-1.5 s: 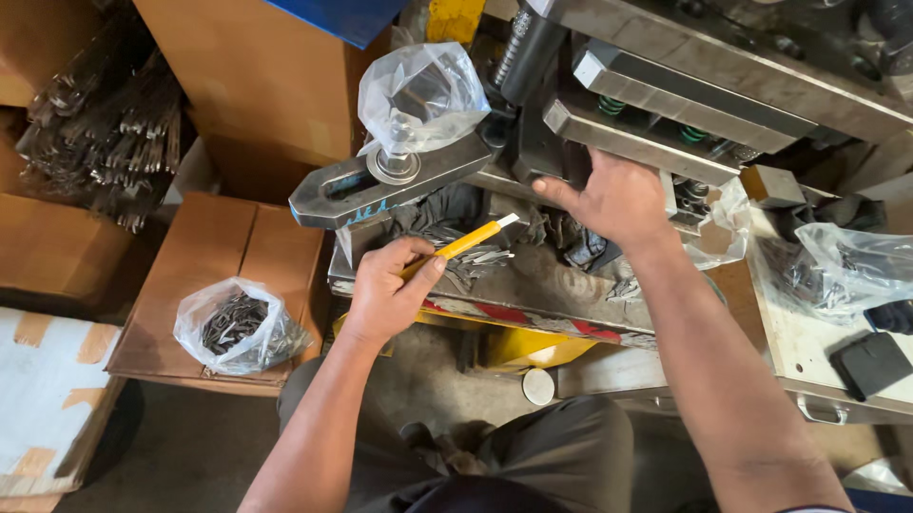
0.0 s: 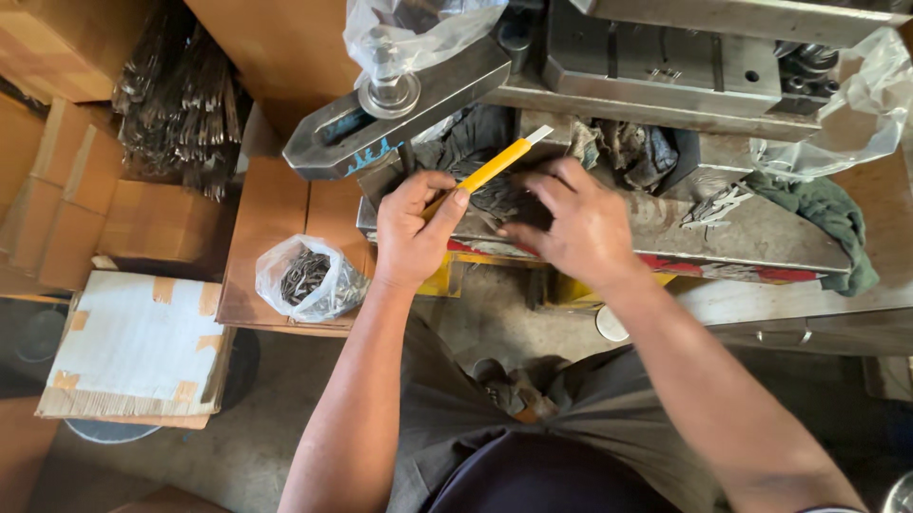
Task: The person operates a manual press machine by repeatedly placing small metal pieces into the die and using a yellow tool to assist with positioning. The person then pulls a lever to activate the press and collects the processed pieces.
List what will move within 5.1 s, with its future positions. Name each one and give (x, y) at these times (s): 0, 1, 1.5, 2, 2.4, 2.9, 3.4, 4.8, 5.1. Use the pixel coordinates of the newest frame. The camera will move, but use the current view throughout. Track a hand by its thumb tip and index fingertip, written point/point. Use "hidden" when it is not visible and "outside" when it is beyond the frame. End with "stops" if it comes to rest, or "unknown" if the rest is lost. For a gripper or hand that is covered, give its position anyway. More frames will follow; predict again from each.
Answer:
small flat metal strip: hidden (562, 182) (615, 177) (627, 170) (638, 165) (653, 157) (631, 13) hidden hidden
right hand: (504, 235)/(525, 182) (571, 189)/(576, 181) (616, 181)/(618, 170) (636, 195)/(641, 187) (601, 250)/(618, 214) (666, 188)/(670, 166) (620, 81)/(629, 24) (590, 85)/outside (579, 99)/outside

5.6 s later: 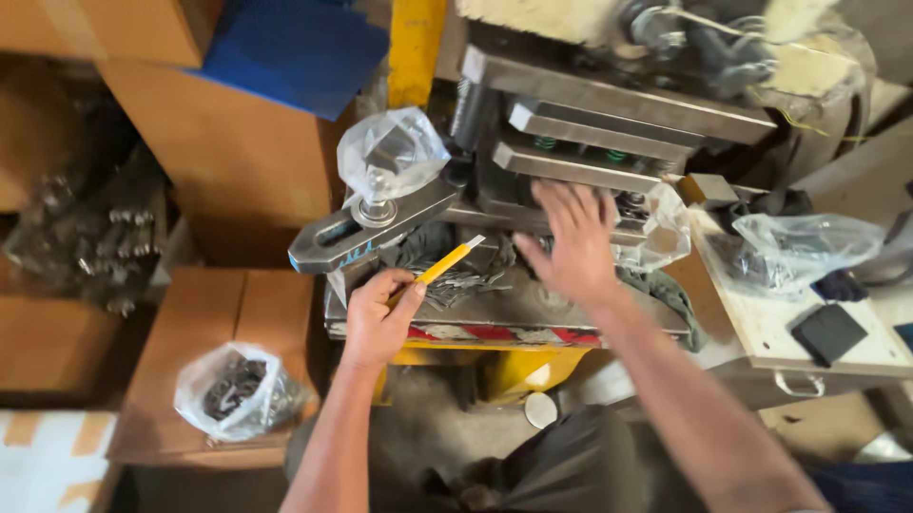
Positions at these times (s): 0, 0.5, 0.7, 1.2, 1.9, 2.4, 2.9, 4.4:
yellow utility knife: (441, 266) (448, 272) (446, 273) (444, 275) (438, 262) (489, 191) (495, 198) (505, 203)
left hand: (422, 287)/(417, 282) (427, 294)/(423, 290) (424, 296)/(420, 291) (422, 299)/(417, 293) (417, 282)/(411, 277) (471, 194)/(464, 193) (476, 208)/(472, 212) (485, 212)/(481, 217)
right hand: (519, 238)/(540, 187) (536, 318)/(535, 317) (541, 312)/(541, 317) (546, 314)/(547, 323) (546, 321)/(546, 325) stops

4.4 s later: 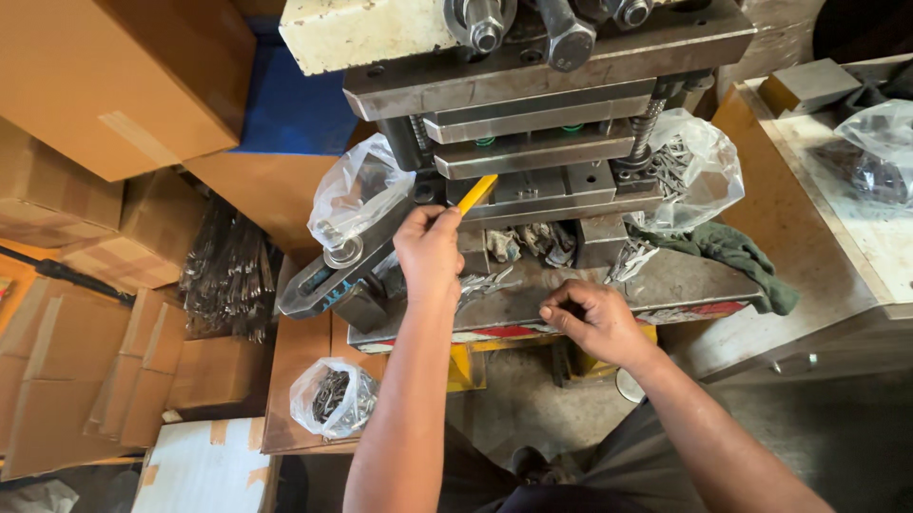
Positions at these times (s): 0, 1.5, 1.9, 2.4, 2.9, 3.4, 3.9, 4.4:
yellow utility knife: (474, 197) (425, 284) (423, 282) (420, 288) (425, 280) (426, 284) (424, 282) (417, 284)
left hand: (454, 212)/(453, 217) (409, 305)/(406, 307) (407, 304)/(405, 305) (410, 301)/(409, 305) (411, 305)/(408, 305) (413, 304)/(410, 304) (411, 303)/(407, 305) (405, 304)/(400, 306)
right hand: (545, 315)/(551, 310) (455, 215)/(467, 151) (457, 217)/(445, 198) (380, 232)/(366, 200) (448, 219)/(479, 170) (466, 207)/(468, 203) (457, 226)/(448, 174) (470, 206)/(484, 135)

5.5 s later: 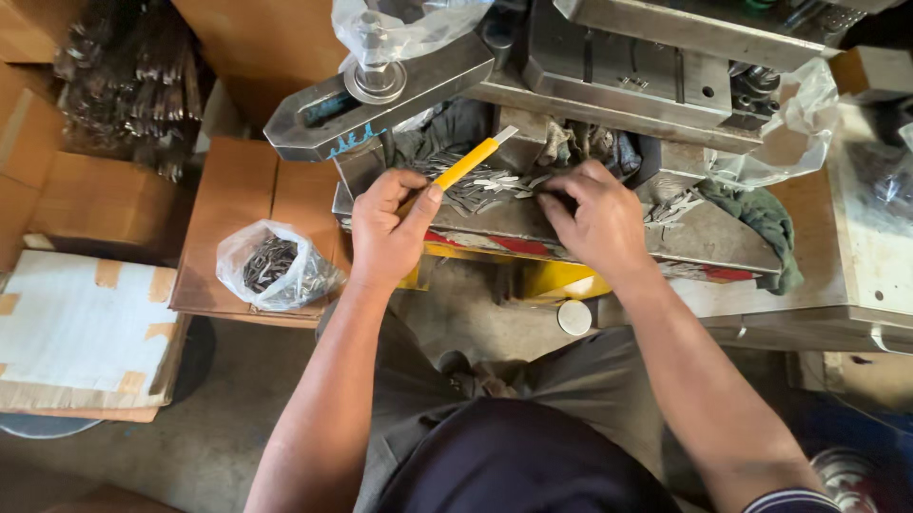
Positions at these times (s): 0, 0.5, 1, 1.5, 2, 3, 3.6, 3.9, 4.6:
yellow utility knife: (462, 167) (464, 157) (452, 156) (451, 152) (446, 155) (440, 157) (442, 156) stops
small flat metal strip: (539, 182) (580, 171) (606, 181) (620, 61) hidden hidden hidden hidden hidden
left hand: (436, 191)/(429, 192) (436, 183)/(429, 177) stops
right hand: (543, 198)/(548, 188) (590, 185)/(600, 158) (589, 187)/(600, 175) (632, 112)/(647, 82) (565, 53)/outside (570, 23)/outside (572, 50)/outside (574, 47)/outside (592, 68)/outside

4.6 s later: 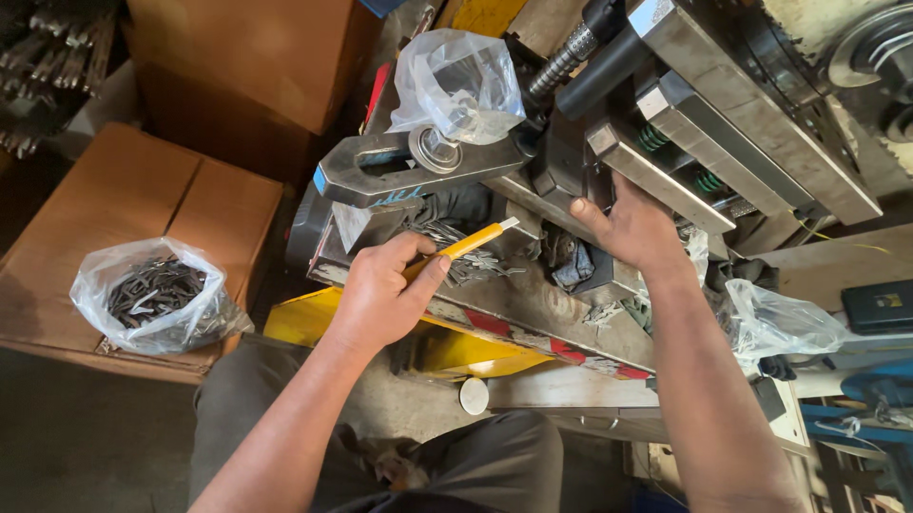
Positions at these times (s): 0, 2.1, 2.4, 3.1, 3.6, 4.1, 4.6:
yellow utility knife: (465, 247) hidden (502, 259) (472, 268) (467, 268) (561, 269) (636, 243)
left hand: (445, 262)/(435, 259) (447, 242)/(438, 236) (478, 284)/(456, 270) (447, 291)/(436, 286) (437, 294)/(427, 289) (535, 289)/(526, 282) (628, 244)/(616, 239)

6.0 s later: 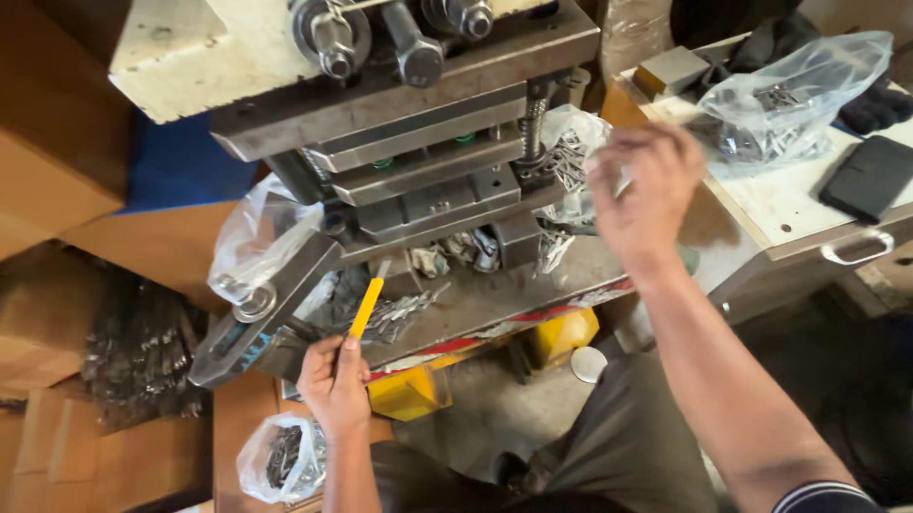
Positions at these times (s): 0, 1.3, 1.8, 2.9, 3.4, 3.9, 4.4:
yellow utility knife: (365, 309) (415, 209) (452, 209) (372, 314) stops
small flat metal strip: hidden hidden hidden (470, 191) (492, 173) (490, 179) hidden
left hand: (353, 342)/(349, 342) (404, 215)/(399, 215) (434, 230)/(427, 230) (356, 348)/(350, 346) stops
right hand: (583, 168)/(589, 162) (552, 264)/(556, 258) (550, 263)/(556, 252) (491, 203)/(496, 201) (502, 179)/(510, 173) (489, 239)/(495, 175) (447, 199)/(471, 154)

